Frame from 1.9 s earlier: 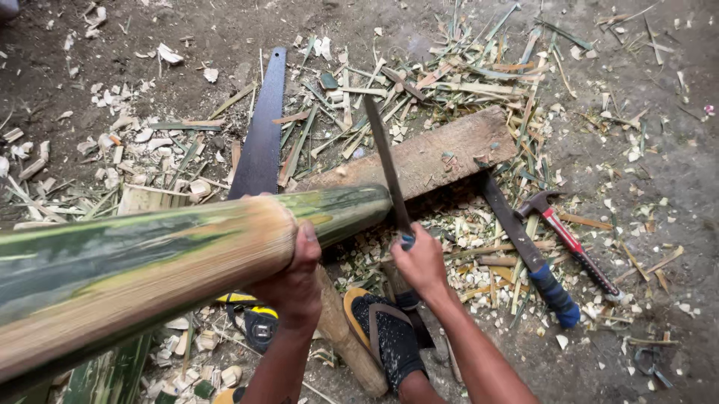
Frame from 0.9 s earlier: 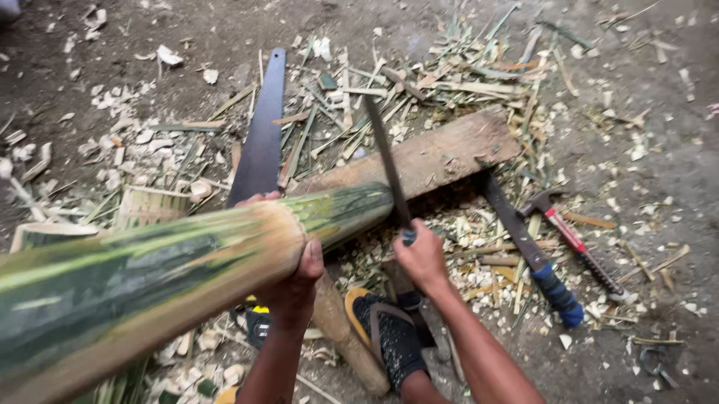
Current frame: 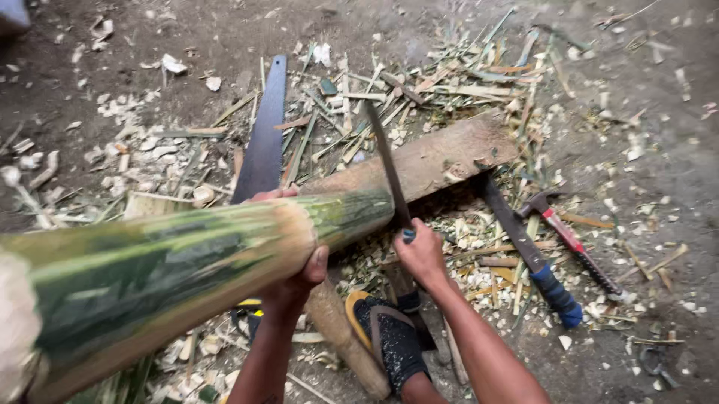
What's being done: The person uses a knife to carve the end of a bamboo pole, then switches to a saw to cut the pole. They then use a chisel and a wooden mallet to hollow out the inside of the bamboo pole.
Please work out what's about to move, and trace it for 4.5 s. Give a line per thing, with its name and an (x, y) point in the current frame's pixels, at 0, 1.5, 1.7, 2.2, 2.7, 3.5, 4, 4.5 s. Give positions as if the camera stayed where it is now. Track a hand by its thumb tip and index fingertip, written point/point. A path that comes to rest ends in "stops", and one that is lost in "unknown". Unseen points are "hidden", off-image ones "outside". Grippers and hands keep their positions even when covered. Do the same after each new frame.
short green bamboo section: (281, 238) (258, 227) (260, 223) (255, 228) (266, 229) (254, 236) (285, 236) (279, 242)
machete with blue grip: (389, 174) (386, 140) (386, 155) (393, 162) (405, 121) (375, 167) (382, 161) (384, 158)
left hand: (324, 247)/(261, 195) (302, 229)/(240, 191) (308, 224)/(247, 193) (301, 218)/(253, 207) (313, 244)/(244, 212) (300, 230)/(239, 197) (328, 240)/(275, 190) (320, 252)/(255, 198)
right hand: (398, 228)/(401, 227) (404, 224)/(408, 225) (400, 222)/(403, 222) (394, 224)/(398, 225) (407, 226)/(418, 232) (385, 226)/(387, 227) (394, 229)/(396, 230) (396, 227)/(401, 231)

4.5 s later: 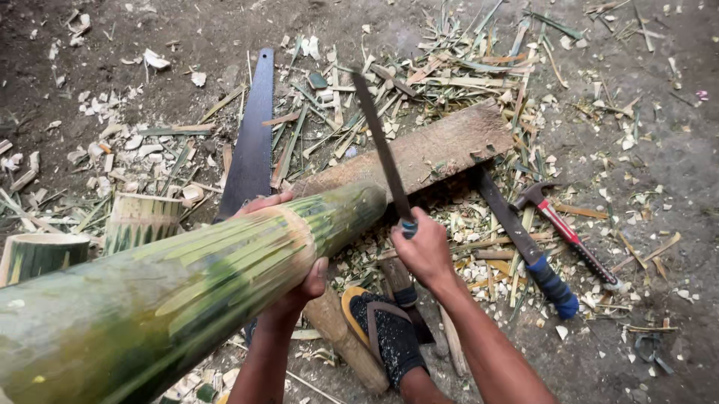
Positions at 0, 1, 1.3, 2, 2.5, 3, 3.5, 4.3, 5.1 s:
short green bamboo section: (281, 247) (290, 256) (296, 259) (300, 255) (297, 252) (275, 247) (267, 236) (266, 225) (287, 200)
machete with blue grip: (384, 157) (380, 152) (382, 178) (399, 122) (405, 127) (407, 129) (400, 127) (414, 149) (406, 162)
left hand: (323, 255)/(255, 202) (321, 281)/(259, 221) (324, 280)/(264, 221) (322, 303)/(270, 230) (322, 281)/(267, 222) (317, 263)/(255, 210) (317, 248)/(262, 200) (318, 229)/(266, 195) (329, 201)/(286, 186)
right hand: (399, 227)/(403, 230) (400, 236)/(404, 238) (397, 232)/(400, 233) (411, 231)/(415, 232) (413, 231)/(417, 230) (406, 226)/(411, 229) (406, 223)/(411, 225) (416, 231)/(421, 233) (409, 227)/(414, 232)

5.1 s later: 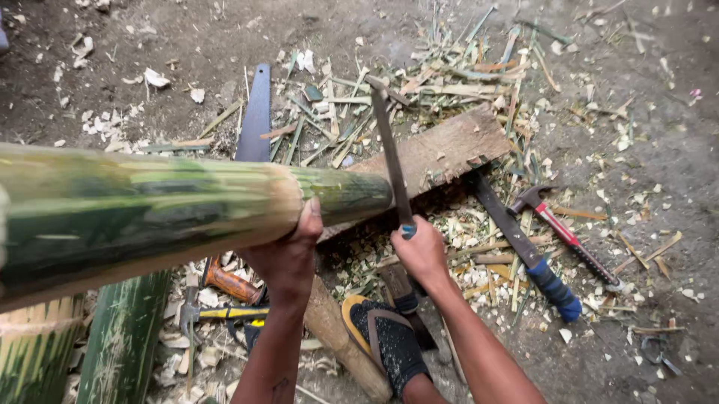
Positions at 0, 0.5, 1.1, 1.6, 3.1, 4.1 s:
short green bamboo section: (270, 202) (284, 176) (423, 183) (430, 172) stops
machete with blue grip: (392, 163) (405, 181) (483, 165) (447, 173) stops
wooden club mallet: (326, 316) (326, 316) (326, 316) (326, 316) (318, 321) outside
long bamboo pole with side tube: (124, 342) (124, 342) (124, 342) (124, 342) outside outside
left hand: (316, 202)/(272, 188) (324, 175)/(242, 165) (446, 175)/(392, 184) (304, 247)/(299, 241) outside outside
right hand: (397, 227)/(402, 232) (416, 246)/(423, 242) (495, 227)/(505, 215) (323, 261)/(318, 240) (336, 287)/(365, 238) (295, 388)/(263, 346)

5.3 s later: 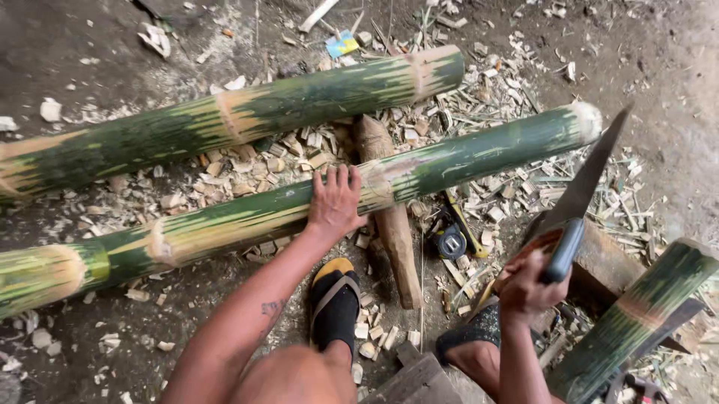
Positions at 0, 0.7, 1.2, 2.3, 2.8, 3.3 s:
hand saw with orange handle: (575, 202) (390, 203) (392, 200) (375, 151) (424, 295) (425, 275)
long bamboo pole with side tube: (253, 221) (238, 230) (236, 227) (232, 224) stops
left hand: (366, 221)/(350, 168) (376, 183)/(343, 190) (372, 179)/(343, 188) (364, 180)/(338, 183) (366, 219)/(345, 176) (367, 216)/(344, 175)
right hand: (532, 245)/(539, 243) (398, 284)/(408, 279) (397, 275)/(402, 276) (388, 231)/(395, 236) (406, 316)/(413, 318) (419, 326)/(416, 333)

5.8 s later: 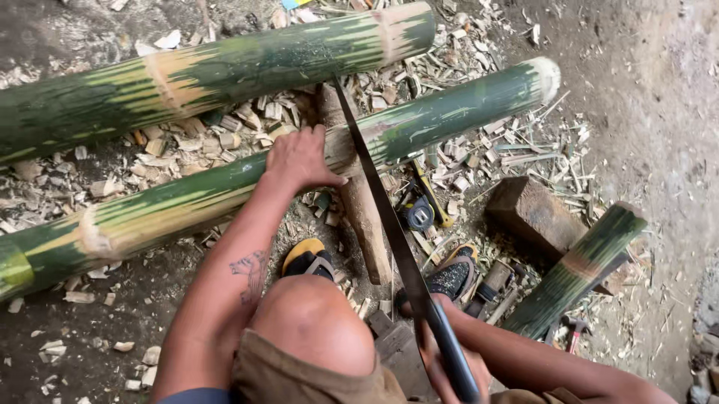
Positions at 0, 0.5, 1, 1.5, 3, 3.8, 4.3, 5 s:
hand saw with orange handle: (399, 247) (397, 235) (384, 201) (417, 162) (534, 186) stops
wooden club mallet: (356, 196) (356, 196) (356, 196) (356, 196) (500, 210) (397, 144) (397, 144) (394, 154)
wooden-handled chisel: (486, 292) (486, 292) (486, 292) (486, 292) hidden (528, 285) (551, 241) (253, 141)
long bamboo pole with side tube: (197, 200) (199, 199) (188, 199) (189, 195) (166, 163) (213, 144) (151, 154) (151, 154)
left hand: (343, 185)/(314, 142) (344, 186)/(314, 144) (339, 180)/(315, 137) (342, 182)/(313, 141) (331, 171)/(318, 108) (350, 164)/(338, 106) (398, 169)/(385, 128) (305, 80)/(283, 80)
right hand: (401, 296)/(402, 284) (399, 290)/(403, 290) (399, 288)/(400, 275) (412, 224)/(417, 225) (477, 273)/(497, 246) (509, 272)/(533, 278) (514, 241)/(544, 235) (379, 238)/(395, 220)

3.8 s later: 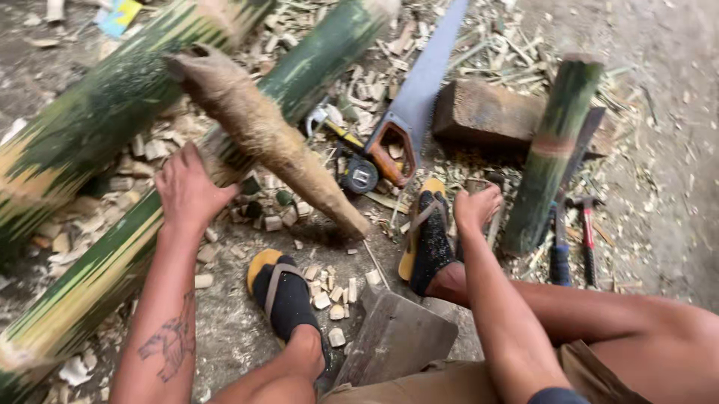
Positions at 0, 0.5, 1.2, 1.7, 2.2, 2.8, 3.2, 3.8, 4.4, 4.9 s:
wooden club mallet: (267, 140) (267, 140) (272, 153) (39, 183) (87, 160) (374, 22) (437, 139) (410, 161) stops
wooden-handled chisel: (476, 196) (447, 154) outside (10, 299) (3, 326) (355, 79) (411, 175) (384, 202) stops
long bamboo pole with side tube: (140, 230) (88, 273) (88, 273) (88, 273) (88, 273) (98, 263) (84, 261) (93, 295) (82, 313) (99, 315)
yellow-handled hammer: (339, 131) (339, 131) (339, 131) (339, 131) (339, 131) (339, 131) (339, 131) (316, 148) (278, 170) (252, 182)
left hand: (233, 188)/(182, 143) (257, 174)/(222, 143) outside (37, 205)/(70, 212) (90, 232)/(78, 227) (198, 220)/(140, 176) (201, 220)/(141, 180) (208, 232)/(148, 188) (201, 235)/(134, 192) (209, 232)/(140, 194)
right hand: (461, 191)/(487, 183) (432, 165)/(454, 144) (302, 238)/(314, 211) (147, 300)/(143, 269) (142, 253)/(152, 234) (384, 95)/(388, 91) (413, 210)/(425, 194) (331, 165)/(329, 154) (293, 177)/(290, 151) (276, 194)/(275, 185)

